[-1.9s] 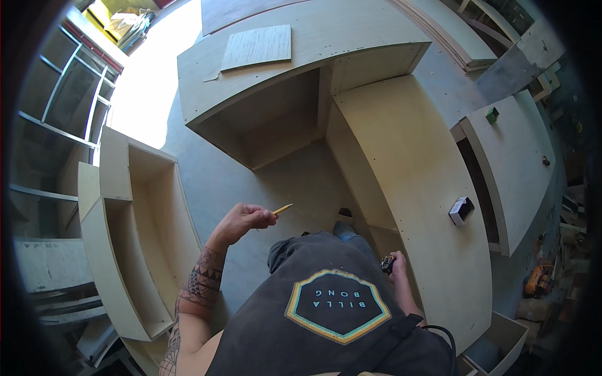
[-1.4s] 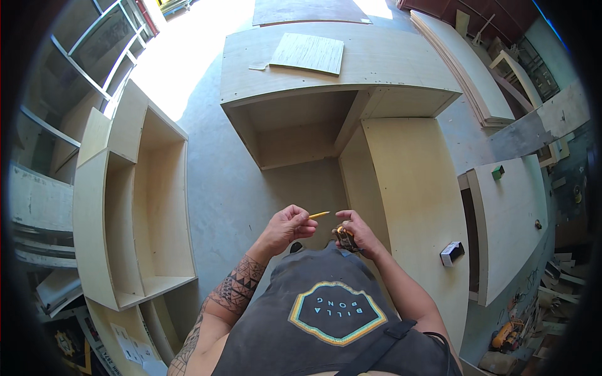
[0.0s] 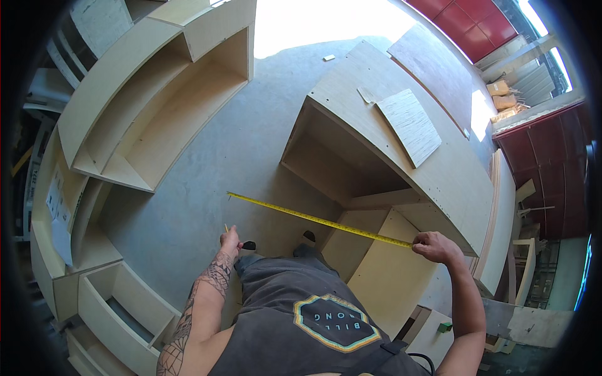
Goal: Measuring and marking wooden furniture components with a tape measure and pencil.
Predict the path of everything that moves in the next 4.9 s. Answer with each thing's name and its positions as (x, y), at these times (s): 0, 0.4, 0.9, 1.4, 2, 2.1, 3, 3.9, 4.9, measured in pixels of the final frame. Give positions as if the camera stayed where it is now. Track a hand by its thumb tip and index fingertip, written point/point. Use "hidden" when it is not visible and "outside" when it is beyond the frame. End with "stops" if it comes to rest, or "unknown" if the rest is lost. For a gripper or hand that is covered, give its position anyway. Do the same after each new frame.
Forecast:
yellow and black tape measure: (420, 246) (375, 151) (363, 130) (350, 106) (340, 93) (336, 93) (341, 84) (340, 76) (346, 75)
yellow pencil: (227, 229) (257, 266) (297, 219) (328, 141) (294, 280) (292, 280) (287, 275) hidden hidden
left hand: (231, 224)/(233, 233) (265, 266)/(262, 269) (300, 220)/(296, 215) (332, 147)/(321, 141) (296, 283)/(294, 284) (294, 283)/(293, 283) (291, 275)/(288, 275) (289, 279)/(283, 277) (286, 282)/(281, 280)
right hand: (417, 249)/(418, 247) (375, 158)/(384, 151) (358, 135)/(371, 128) (346, 110)/(360, 105) (334, 98)/(349, 89) (330, 97)/(346, 88) (335, 89)/(345, 84) (338, 81)/(343, 76) (344, 80)/(350, 76)

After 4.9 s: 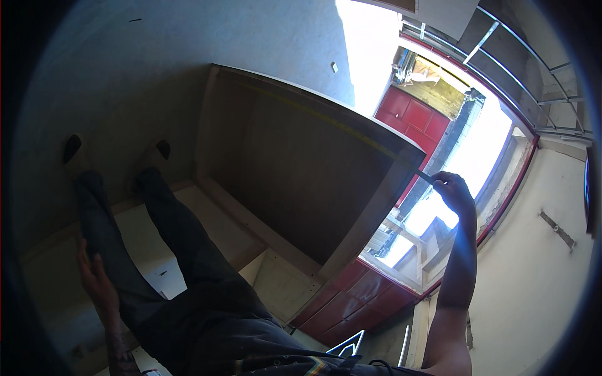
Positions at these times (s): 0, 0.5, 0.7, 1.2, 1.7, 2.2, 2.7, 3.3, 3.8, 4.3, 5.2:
yellow and black tape measure: (438, 183) (438, 184) (438, 184) (439, 181) (436, 179) (435, 179) (433, 174) (428, 170) stops
right hand: (435, 184)/(433, 182) (435, 184)/(433, 181) (435, 183)/(433, 182) (435, 178)/(435, 178) (434, 176)/(434, 180) (431, 176)/(431, 178) (432, 173)/(430, 171) (426, 169)/(425, 166) stops

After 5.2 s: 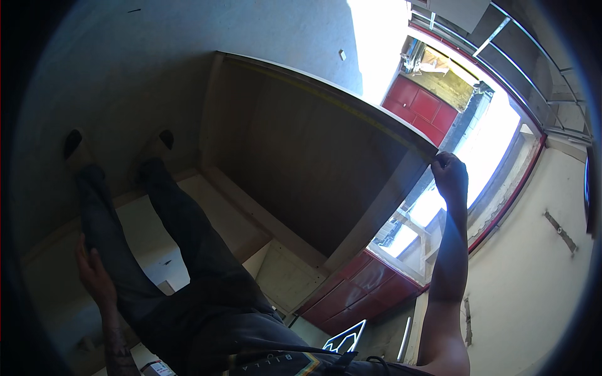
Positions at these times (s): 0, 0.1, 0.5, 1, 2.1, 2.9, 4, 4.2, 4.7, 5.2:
yellow and black tape measure: (438, 161) (439, 161) (439, 161) (439, 161) (398, 209) (236, 286) (337, 241) (325, 267) stops
yellow pencil: hidden hidden hidden hidden (80, 225) (334, 108) (391, 185) (401, 175) (393, 178) (392, 177)
right hand: (436, 160)/(436, 159) (436, 161)/(436, 161) (436, 160)/(436, 159) (436, 161)/(436, 158) (397, 209)/(397, 209) (235, 283)/(230, 289) (347, 240)/(331, 235) (331, 260)/(322, 261) (329, 255)/(327, 264) unknown

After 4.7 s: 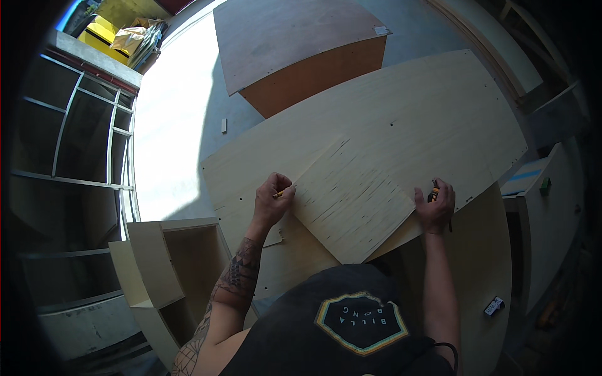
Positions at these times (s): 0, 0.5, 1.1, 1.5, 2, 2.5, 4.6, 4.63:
yellow and black tape measure: (434, 194) (433, 194) (433, 194) (432, 194) (433, 194) (432, 194) (407, 213) (406, 216)
yellow pencil: (281, 193) (282, 193) (278, 190) (283, 192) (285, 191) (281, 189) (299, 237) (297, 237)
left hand: (292, 186)/(289, 186) (291, 192)/(288, 191) (291, 187)/(288, 188) (293, 188)/(290, 187) (294, 188)/(291, 188) (293, 184)/(289, 185) (305, 236)/(299, 221) (304, 237)/(297, 221)

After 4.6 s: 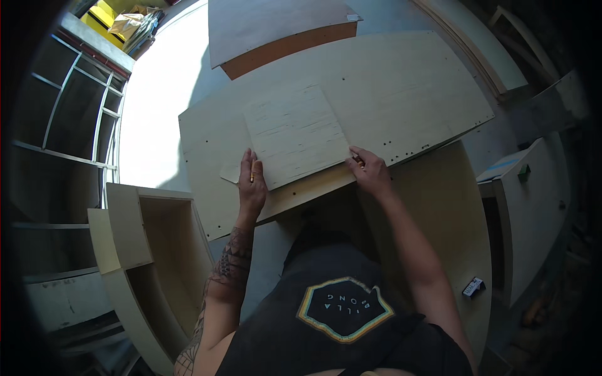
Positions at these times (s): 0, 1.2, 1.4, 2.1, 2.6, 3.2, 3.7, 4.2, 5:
yellow and black tape measure: (360, 162) (190, 272) (190, 253) (191, 242) (192, 247) (192, 246) (194, 243) (194, 245) hidden
yellow pencil: (252, 173) (184, 264) (183, 247) (184, 234) (186, 238) (187, 237) (189, 233) hidden hidden
left hand: (258, 170)/(255, 161) (197, 271)/(197, 269) (195, 252)/(195, 250) (194, 243)/(194, 241) (196, 244)/(197, 242) stops
right hand: (351, 157)/(355, 148) (382, 185)/(379, 183) (336, 188)/(333, 182) (332, 183)/(330, 178) (341, 181)/(335, 176) (340, 180)/(337, 178) (332, 236)/(333, 237) (342, 268)/(344, 267) (338, 267)/(339, 267)

